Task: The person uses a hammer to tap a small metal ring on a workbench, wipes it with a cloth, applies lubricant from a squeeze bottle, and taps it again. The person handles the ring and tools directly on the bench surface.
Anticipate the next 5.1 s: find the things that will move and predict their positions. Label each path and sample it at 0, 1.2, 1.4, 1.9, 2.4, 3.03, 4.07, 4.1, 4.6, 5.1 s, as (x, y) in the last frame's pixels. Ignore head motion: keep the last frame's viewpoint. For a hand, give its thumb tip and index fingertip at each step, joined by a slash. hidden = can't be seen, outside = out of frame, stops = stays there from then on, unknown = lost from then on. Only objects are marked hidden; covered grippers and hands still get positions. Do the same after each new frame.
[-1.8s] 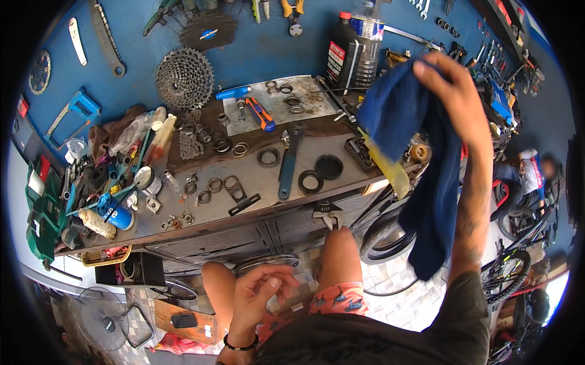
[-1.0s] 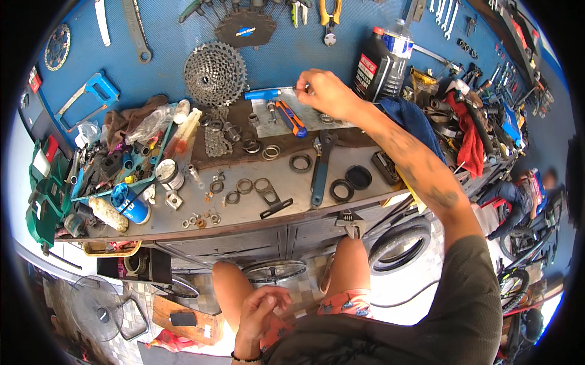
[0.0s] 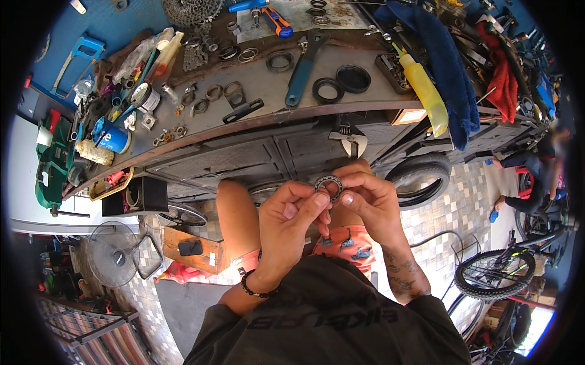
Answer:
small metal ring bearing: (328, 189) (421, 166) (321, 173) (311, 176) (318, 170) (316, 182) (295, 193) (295, 192) (312, 175) (306, 176)
yellow lubricant squeeze tube: (424, 93) (330, 118) (287, 195) (279, 198) (284, 197) (284, 209) (286, 220) (286, 219) (284, 202) (276, 207)
left hand: (318, 197)/(321, 197) (323, 80)/(327, 56) (277, 175)/(281, 152) (263, 190)/(270, 165) (262, 184)/(266, 163) (269, 209)/(283, 180) (280, 216)/(285, 202) (279, 216)/(284, 202) (261, 212)/(265, 191) (256, 193)/(255, 183)
right hand: (340, 199)/(335, 185) (402, 221)/(422, 171) (316, 228)/(331, 172) (297, 227)/(307, 177) (296, 223)/(312, 170) (299, 232)/(312, 184) (295, 237)/(295, 193) (295, 237)/(296, 193) (303, 223)/(310, 178) (303, 195)/(307, 176)

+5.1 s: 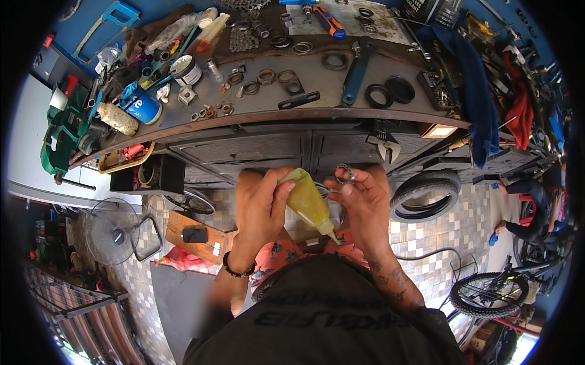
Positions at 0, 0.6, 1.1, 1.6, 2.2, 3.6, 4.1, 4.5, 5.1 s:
small metal ring bearing: (344, 173) (338, 187) (338, 190) (338, 192) (343, 186) (336, 200) (343, 202) (338, 206) (337, 208)
yellow lubricant squeeze tube: (307, 201) (313, 212) (304, 212) (304, 208) (291, 199) (301, 170) (320, 172) (333, 184) (334, 185)
left hand: (292, 185)/(293, 174) (309, 194)/(306, 183) (300, 183)/(325, 187) (310, 191)/(312, 169) (288, 172)/(307, 197) (218, 97)/(279, 142) (227, 96)/(309, 152) (229, 111)/(322, 174) (226, 110)/(325, 175)
right hand: (339, 192)/(343, 174) (320, 192)/(319, 180) (330, 198)/(316, 189) (320, 204)/(320, 187) (335, 188)/(330, 179) (344, 215)/(337, 175) (347, 222)/(344, 181) (337, 229)/(344, 189) (335, 230)/(345, 191)

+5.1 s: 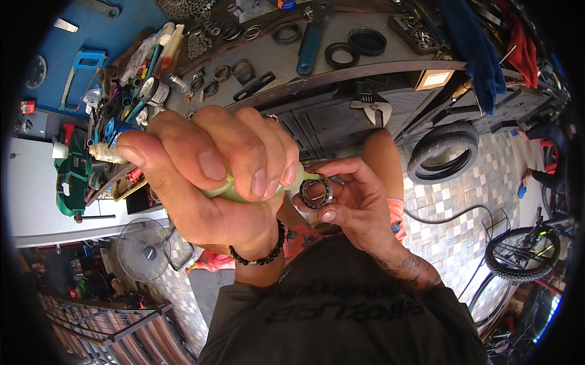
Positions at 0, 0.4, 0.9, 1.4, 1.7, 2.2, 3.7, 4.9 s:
yellow lubricant squeeze tube: (239, 184) (239, 183) (238, 185) (242, 185) (243, 185) (245, 184) hidden (261, 191)
right hand: (318, 217)/(321, 171) (319, 216)/(318, 171) (322, 213)/(315, 172) (326, 209)/(316, 173) (326, 208)/(315, 174) (329, 206)/(314, 174) (341, 194)/(314, 173) (345, 187)/(318, 178)

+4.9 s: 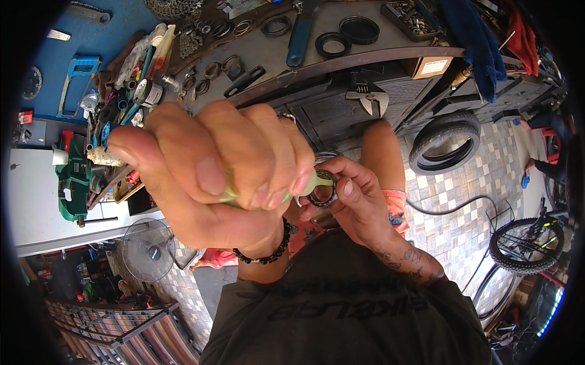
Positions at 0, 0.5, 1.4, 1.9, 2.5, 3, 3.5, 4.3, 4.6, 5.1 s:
yellow lubricant squeeze tube: (242, 190) (226, 186) (232, 184) (230, 186) (231, 189) stops
left hand: (113, 144)/(200, 194) (121, 145)/(190, 187) (127, 138)/(200, 178) (125, 139)/(201, 181) (125, 145)/(204, 184) (126, 143)/(204, 184) (127, 144)/(204, 190) (122, 144)/(203, 190) (124, 144)/(202, 191) (127, 145)/(202, 191)
right hand: (341, 181)/(313, 172) (358, 159)/(309, 171) (349, 168)/(311, 172) (353, 161)/(308, 167) (353, 165)/(311, 164) (353, 164)/(311, 162) (352, 167)/(312, 162) (352, 171)/(311, 159) stops

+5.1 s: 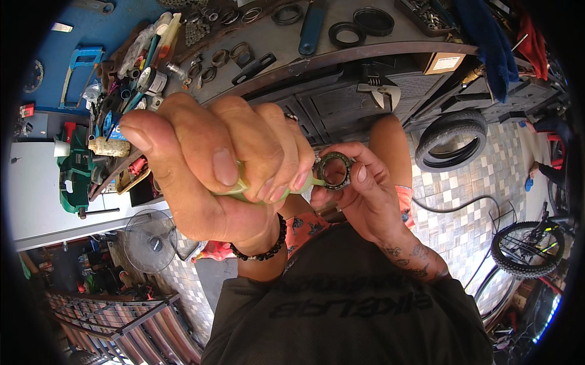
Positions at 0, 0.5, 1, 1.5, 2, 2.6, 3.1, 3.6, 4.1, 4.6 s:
right hand: (362, 167)/(323, 151) (361, 169)/(323, 151) (358, 173)/(325, 149) (356, 174)/(326, 144) (352, 176)/(326, 141) (345, 183)/(332, 142) (343, 188)/(335, 143) (340, 188)/(332, 141) (339, 189)/(333, 139) (335, 194)/(337, 147)

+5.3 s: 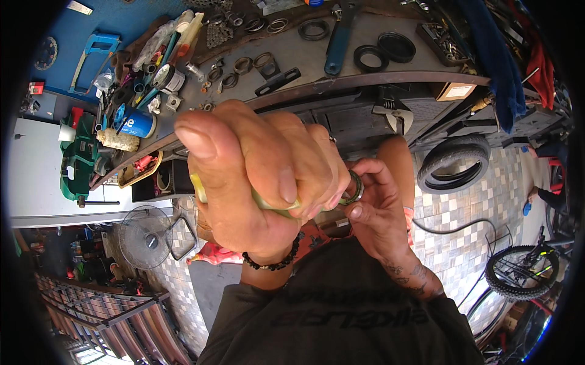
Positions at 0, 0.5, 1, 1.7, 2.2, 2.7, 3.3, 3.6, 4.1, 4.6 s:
small metal ring bearing: (350, 187) (352, 183) (350, 183) outside (291, 8) stops
yellow lubricant squeeze tube: (271, 202) (275, 193) (268, 187) (225, 236) stops
left hand: (166, 136)/(259, 193) (171, 127)/(266, 188) (177, 113)/(252, 174) (187, 215)/(207, 224) (188, 211)/(204, 218) stops
right hand: (346, 215)/(354, 169) (346, 211)/(356, 165) (347, 211)/(357, 165) (307, 2)/outside outside outside outside outside outside outside

